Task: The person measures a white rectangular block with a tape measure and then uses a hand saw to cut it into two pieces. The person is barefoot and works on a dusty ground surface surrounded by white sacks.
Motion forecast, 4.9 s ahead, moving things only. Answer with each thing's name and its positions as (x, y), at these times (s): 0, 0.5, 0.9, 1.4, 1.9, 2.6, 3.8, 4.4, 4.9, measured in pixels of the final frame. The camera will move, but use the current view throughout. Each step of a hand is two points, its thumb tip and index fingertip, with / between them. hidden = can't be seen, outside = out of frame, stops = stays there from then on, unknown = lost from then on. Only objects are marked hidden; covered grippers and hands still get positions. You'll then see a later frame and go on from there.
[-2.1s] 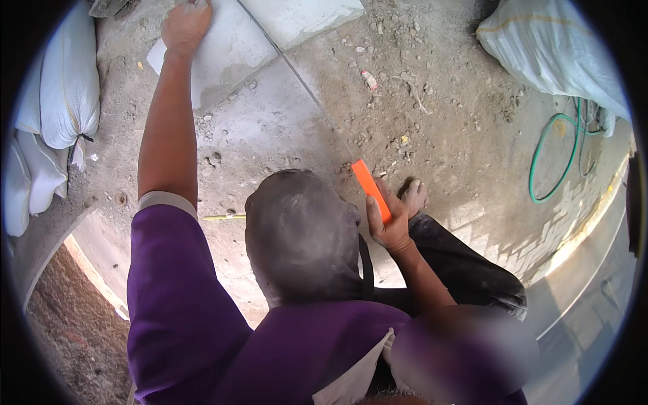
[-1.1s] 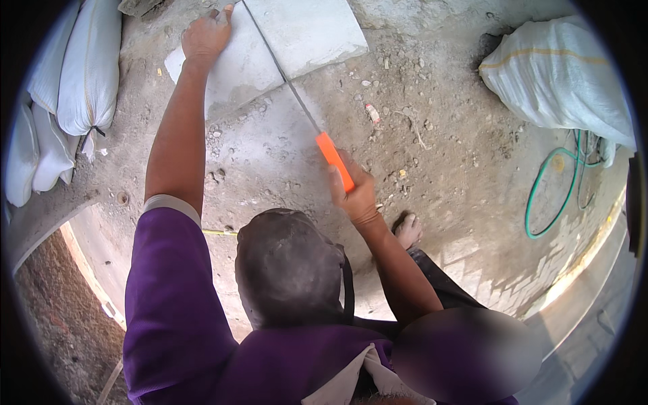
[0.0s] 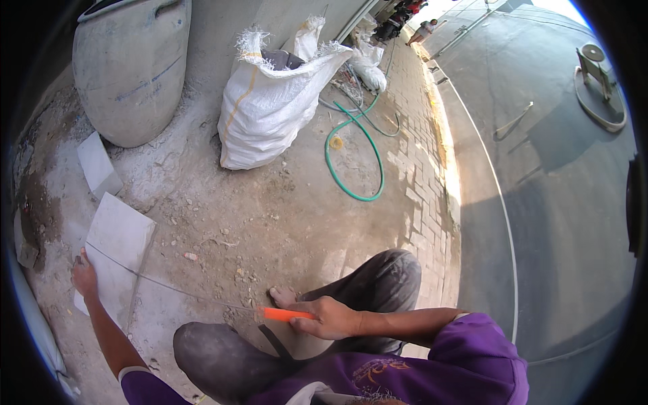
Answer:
hand saw with orange handle: (228, 304) (288, 215) (283, 219) (278, 242) (278, 242) (278, 242) (278, 242) (280, 239) (316, 198)
large white rectangular block: (114, 258) (114, 251) (113, 257) (137, 272) (155, 294) (149, 283) (144, 276) (139, 279) (146, 281)
small white block offcut: (98, 165) (98, 165) (98, 165) (98, 165) (102, 192) (121, 191) hidden (144, 175) (144, 175)
left hand: (81, 249)/(75, 257) (83, 244)/(77, 254) (99, 259)/(82, 254) (137, 291)/(105, 269) (160, 314)/(126, 292) (155, 306)/(119, 278) (143, 306)/(108, 271) (139, 308)/(102, 278) (156, 305)/(117, 281)
right hand: (296, 321)/(290, 310) (361, 231)/(366, 224) (338, 256)/(341, 245) (280, 221)/(273, 204) (99, 180)/(107, 149) (112, 176)/(120, 141) (271, 218)/(273, 205) (304, 284)/(302, 279) (384, 225)/(386, 220)

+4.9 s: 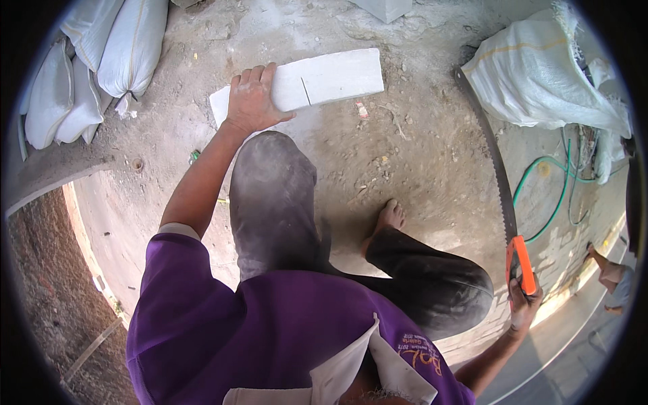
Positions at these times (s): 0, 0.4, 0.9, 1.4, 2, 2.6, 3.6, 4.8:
hand saw with orange handle: (504, 192) (393, 139) (326, 150) (319, 159) (315, 166) (300, 111) (300, 124) (319, 157)
large white rectangular block: (302, 86) (302, 81) (301, 84) (301, 84) (303, 82) (305, 80) (300, 77) (300, 70)
left hand: (289, 111)/(273, 63) (292, 105)/(275, 56) (304, 113)/(290, 60) (306, 107)/(299, 60) (306, 105)/(299, 58) (302, 107)/(289, 53) (298, 94)/(288, 44) (288, 76)/(282, 31)
right hand: (508, 277)/(512, 275) (415, 251)/(437, 228) (338, 235)/(362, 204) (332, 246)/(357, 217) (323, 248)/(344, 219) (313, 177)/(327, 163) (320, 181)/(334, 169) (326, 222)/(335, 207)

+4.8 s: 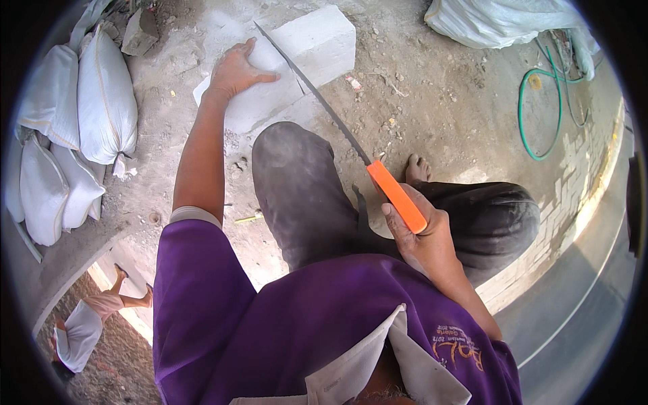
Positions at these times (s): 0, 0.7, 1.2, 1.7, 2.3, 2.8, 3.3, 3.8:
hand saw with orange handle: (344, 132) (315, 97) (260, 52) (317, 99) (282, 70) (253, 50) (301, 79) (306, 82)
large white rectangular block: (283, 69) (291, 77) (240, 45) stops
left hand: (275, 78)/(251, 40) (285, 101)/(259, 58) (241, 62)/(207, 31) (247, 65)/(214, 37) (241, 64)/(208, 35) (232, 57)/(201, 30) (232, 56)/(201, 31) (226, 53)/(200, 26)
right hand: (373, 191)/(374, 175) (339, 156)/(347, 136) (296, 92)/(309, 73) (360, 156)/(363, 126) (325, 109)/(325, 92) (290, 79)/(302, 75) (349, 121)/(346, 110) (342, 115)/(341, 108)

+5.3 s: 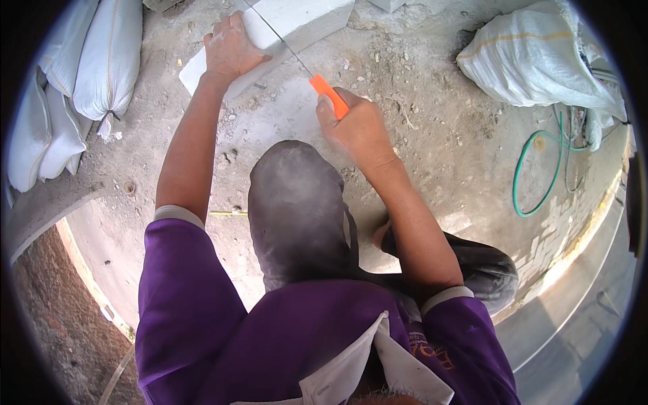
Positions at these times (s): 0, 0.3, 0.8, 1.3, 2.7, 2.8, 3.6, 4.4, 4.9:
hand saw with orange handle: (299, 61) (318, 80) (300, 58) (300, 59) (328, 112) (338, 123) (360, 139) (317, 86) (317, 88)
large white rectangular block: (271, 35) (266, 38) (271, 35) (272, 35) (256, 27) (257, 27) (266, 37) (273, 41) (256, 34)
left hand: (265, 57)/(238, 16) (258, 47)/(234, 7) (254, 43)/(234, 1) (254, 36)/outside (233, 13)/outside (234, 13)/outside (248, 45)/(225, 6) (259, 47)/(237, 6) (224, 18)/(221, 14)
right hand: (334, 117)/(339, 106) (356, 130)/(358, 117) (336, 106)/(341, 107) (333, 113)/(336, 101) (366, 179)/(366, 161) (370, 182)/(371, 164) (397, 204)/(399, 186) (347, 139)/(348, 129) (341, 138)/(346, 126)

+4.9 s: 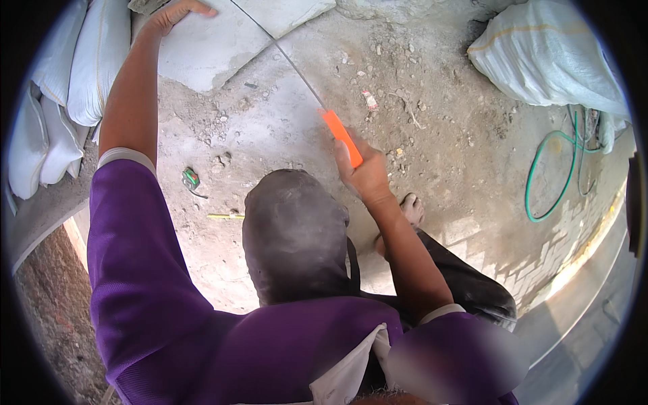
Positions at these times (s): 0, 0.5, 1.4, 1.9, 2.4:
hand saw with orange handle: (308, 86) (312, 109) (324, 134) (322, 130) (368, 178)
large white rectangular block: (243, 30) (240, 33) (249, 36) (221, 82) (218, 62)
left hand: (206, 16)/(205, 13) (205, 21)/(206, 18) (220, 31)/outside (260, 77)/(223, 29) (225, 43)/(206, 8)
right hand: (336, 141)/(342, 127) (346, 165)/(349, 150) (354, 192)/(356, 176) (351, 189)/(354, 178) (413, 248)/(415, 237)

